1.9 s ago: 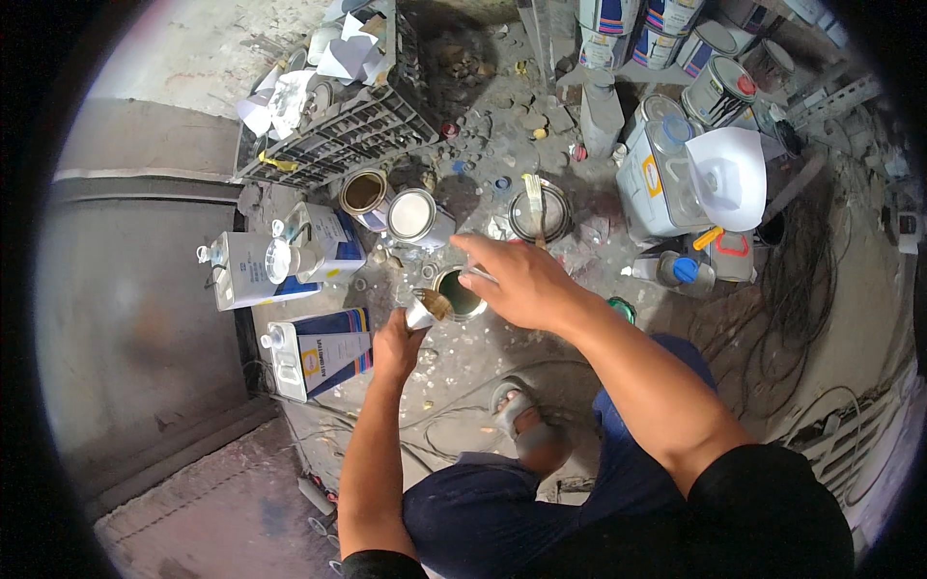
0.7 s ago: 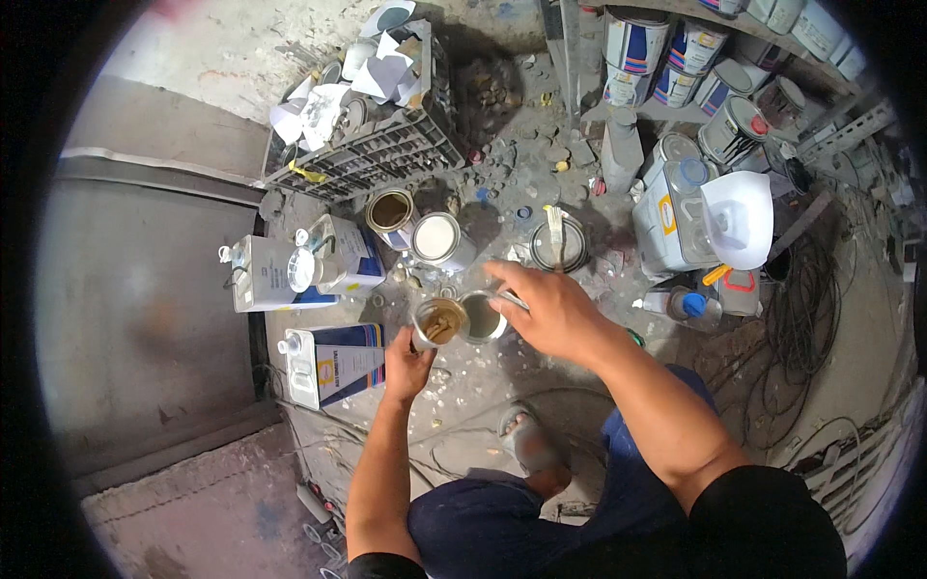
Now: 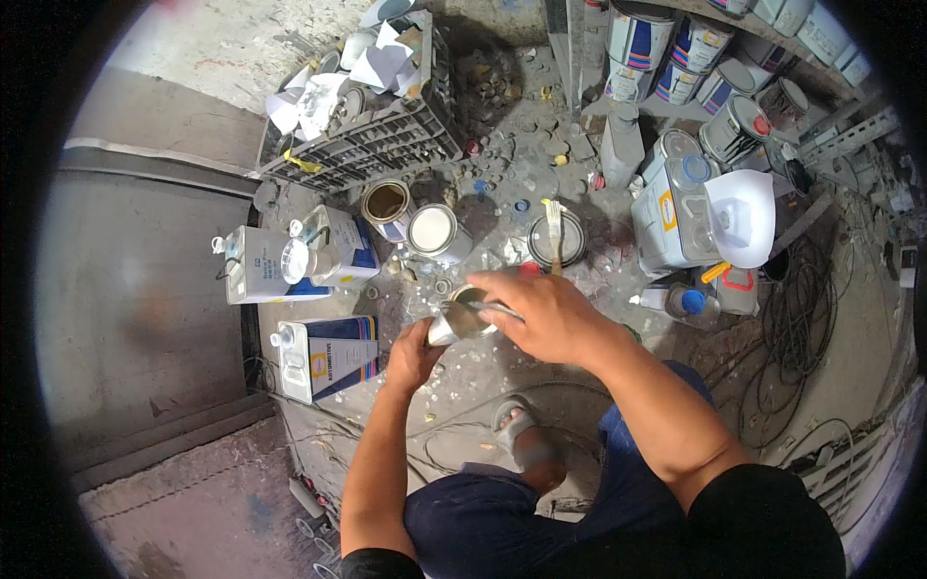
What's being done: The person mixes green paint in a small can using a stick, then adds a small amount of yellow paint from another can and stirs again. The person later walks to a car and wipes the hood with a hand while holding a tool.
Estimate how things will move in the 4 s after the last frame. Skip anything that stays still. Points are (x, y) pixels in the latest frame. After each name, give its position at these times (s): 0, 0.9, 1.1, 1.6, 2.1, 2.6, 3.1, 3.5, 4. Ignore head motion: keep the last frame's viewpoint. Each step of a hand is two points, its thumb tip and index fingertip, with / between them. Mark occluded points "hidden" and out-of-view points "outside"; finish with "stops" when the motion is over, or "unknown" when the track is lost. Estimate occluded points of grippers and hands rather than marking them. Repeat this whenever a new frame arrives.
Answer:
small metal can of yellow paint: (452, 324) (413, 327) (419, 328) (437, 331) (387, 339) (365, 373) stops
long flat paint-stained stirring stick: (492, 308) (497, 307) (497, 311) (481, 335) (478, 317) (466, 313) (472, 291) (466, 310) (463, 314)
left hand: (443, 345)/(434, 322) (423, 338)/(423, 317) (428, 339)/(426, 320) (439, 344)/(435, 327) (396, 351)/(393, 328) (377, 379)/(370, 356) stops
right hand: (487, 317)/(475, 278) (487, 314)/(479, 277) (485, 320)/(475, 280) (481, 342)/(461, 300) (473, 325)/(466, 292) (461, 315)/(451, 284) (465, 311)/(458, 281) (466, 315)/(453, 288) (464, 321)/(450, 297)

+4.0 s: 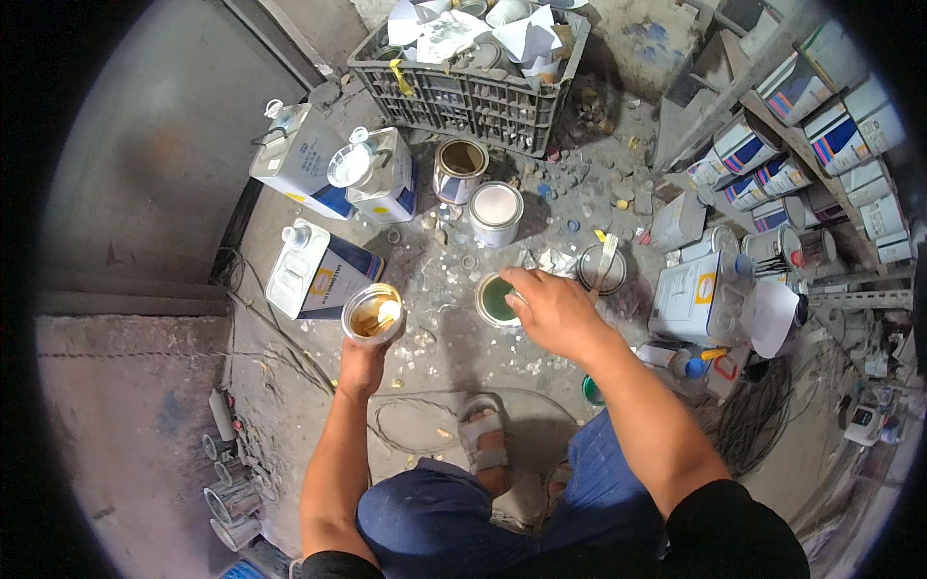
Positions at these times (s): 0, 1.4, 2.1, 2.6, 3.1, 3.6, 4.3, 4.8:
small metal can of yellow paint: (372, 316) (398, 313) (397, 313) (400, 312) (399, 312) (401, 311) (409, 308) (445, 307)
long flat paint-stained stirring stick: (516, 295) (533, 285) (533, 285) (517, 299) (532, 291) (605, 289) (613, 287) (569, 296)
left hand: (386, 325)/(383, 303) (405, 327)/(405, 308) (403, 326)/(402, 307) (407, 327)/(407, 308) (407, 327)/(404, 307) (410, 327)/(407, 307) (416, 324)/(414, 305) (431, 332)/(432, 312)
right hand: (514, 303)/(509, 274) (524, 294)/(523, 263) (523, 295)/(524, 264) (514, 304)/(510, 273) (545, 283)/(548, 255) (680, 276)/(678, 257) (700, 279)/(698, 260) (585, 296)/(589, 265)

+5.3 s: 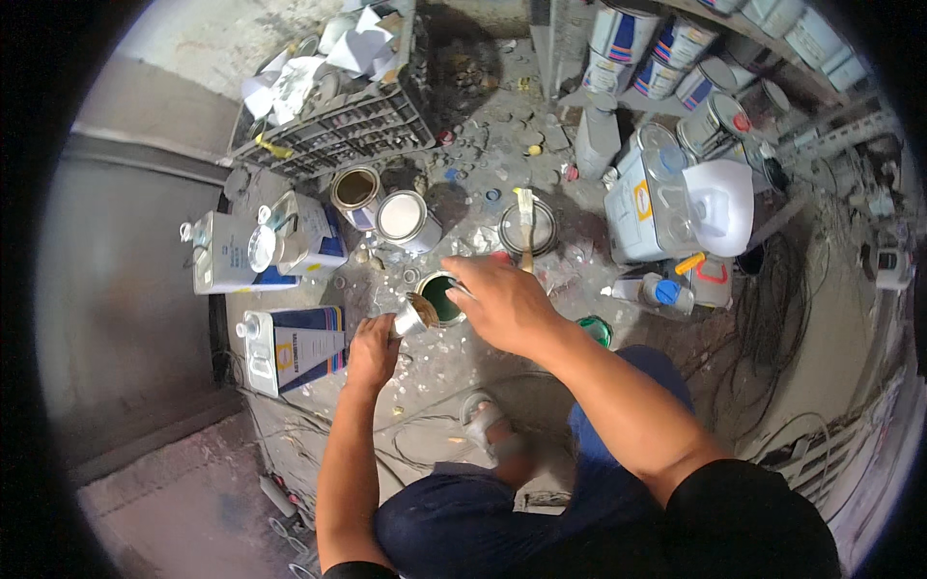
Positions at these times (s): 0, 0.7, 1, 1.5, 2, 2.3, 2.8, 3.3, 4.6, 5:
left hand: (395, 338)/(393, 318) (399, 314)/(397, 307) stops
right hand: (456, 296)/(452, 262) (457, 280)/(457, 249) stops

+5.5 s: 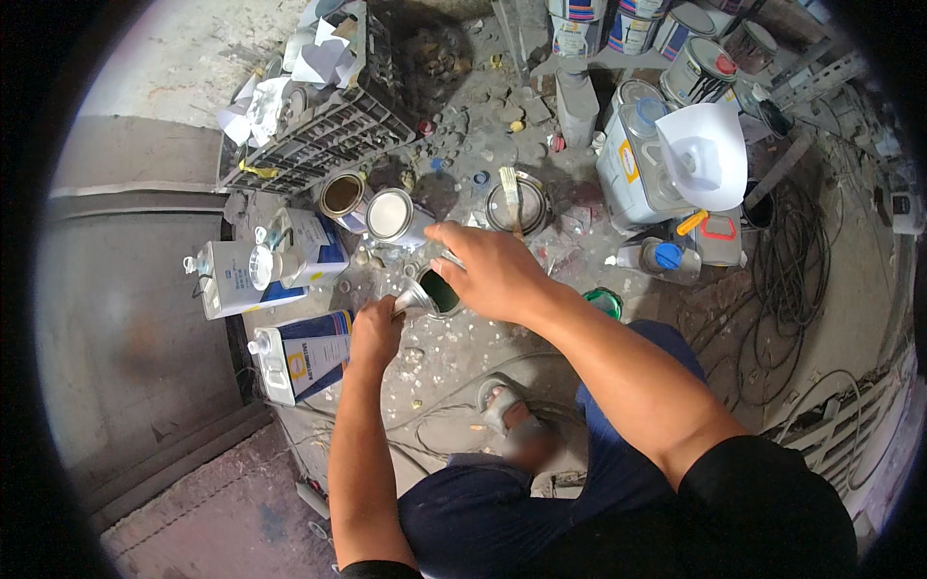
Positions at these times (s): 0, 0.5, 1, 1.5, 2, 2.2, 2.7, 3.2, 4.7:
small metal can of yellow paint: (413, 300) (412, 303) (420, 300) (409, 302) (377, 306) (311, 239) (273, 116) stops
long flat paint-stained stirring stick: (450, 259) (448, 253) (440, 271) (451, 265) (448, 273) (450, 273) (445, 278) (441, 278) (413, 278)
left hand: (400, 314)/(390, 311) (403, 323)/(391, 321) (413, 321)/(402, 317) (401, 324)/(393, 320) (371, 318)/(371, 299) (296, 253)/(296, 234) (361, 298)/(358, 275) (533, 479)/(526, 450) (547, 454)/(549, 448)
right hand: (438, 265)/(436, 232) (435, 261)/(434, 222) (428, 278)/(424, 237) (440, 272)/(436, 236) (441, 280)/(434, 248) (443, 277)/(438, 245) (437, 287)/(431, 256) (442, 289)/(425, 264) (420, 288)/(399, 269)

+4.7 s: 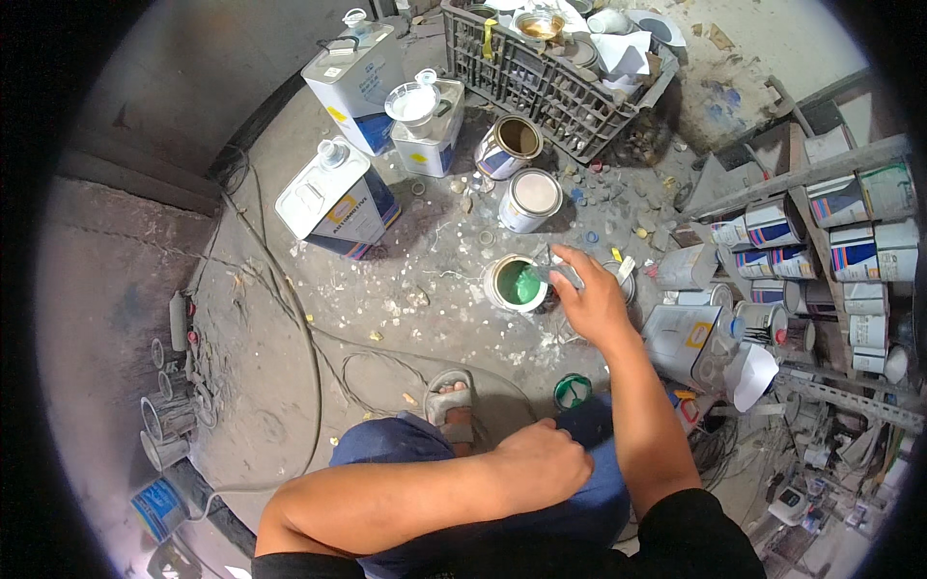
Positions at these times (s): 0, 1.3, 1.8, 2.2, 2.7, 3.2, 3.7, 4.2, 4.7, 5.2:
long flat paint-stained stirring stick: (555, 271) (544, 297) (556, 295) (554, 294) (554, 273) (547, 284) (558, 278) (560, 286) (546, 289) (547, 274)
left hand: (562, 477)/(559, 473) (566, 471)/(568, 463) (563, 472)/(567, 464) (564, 468)/(569, 459) (567, 470)/(572, 460) (567, 470)/(574, 462) (568, 470)/(574, 460) (568, 468)/(571, 459) stops
right hand: (551, 282)/(551, 253) (542, 303)/(538, 275) (552, 297)/(552, 268) (552, 300)/(549, 271) (555, 283)/(555, 255) (547, 291)/(540, 264) (556, 288)/(561, 260) (560, 287)/(567, 258) (550, 289)/(556, 258) (544, 285)/(547, 253)

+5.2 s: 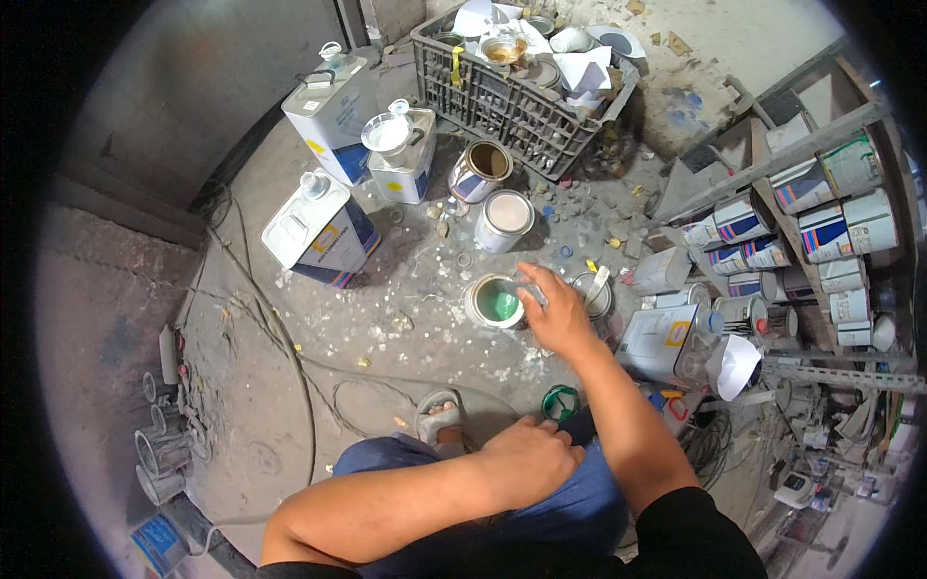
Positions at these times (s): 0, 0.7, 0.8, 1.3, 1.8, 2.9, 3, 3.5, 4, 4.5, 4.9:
long flat paint-stained stirring stick: (523, 288) (520, 292) (534, 293) (532, 304) (520, 299) (577, 298) (588, 300) (601, 306) (595, 307) (561, 301) (536, 300)
right hand: (522, 299)/(522, 268) (522, 300)/(523, 272) (527, 300)/(529, 272) (531, 302)/(531, 276) (523, 299)/(524, 272) (625, 292)/(628, 275) (641, 297)/(643, 280) (663, 308)/(664, 290) (655, 311)/(658, 292) (580, 297)/(588, 275) (536, 298)/(542, 273)

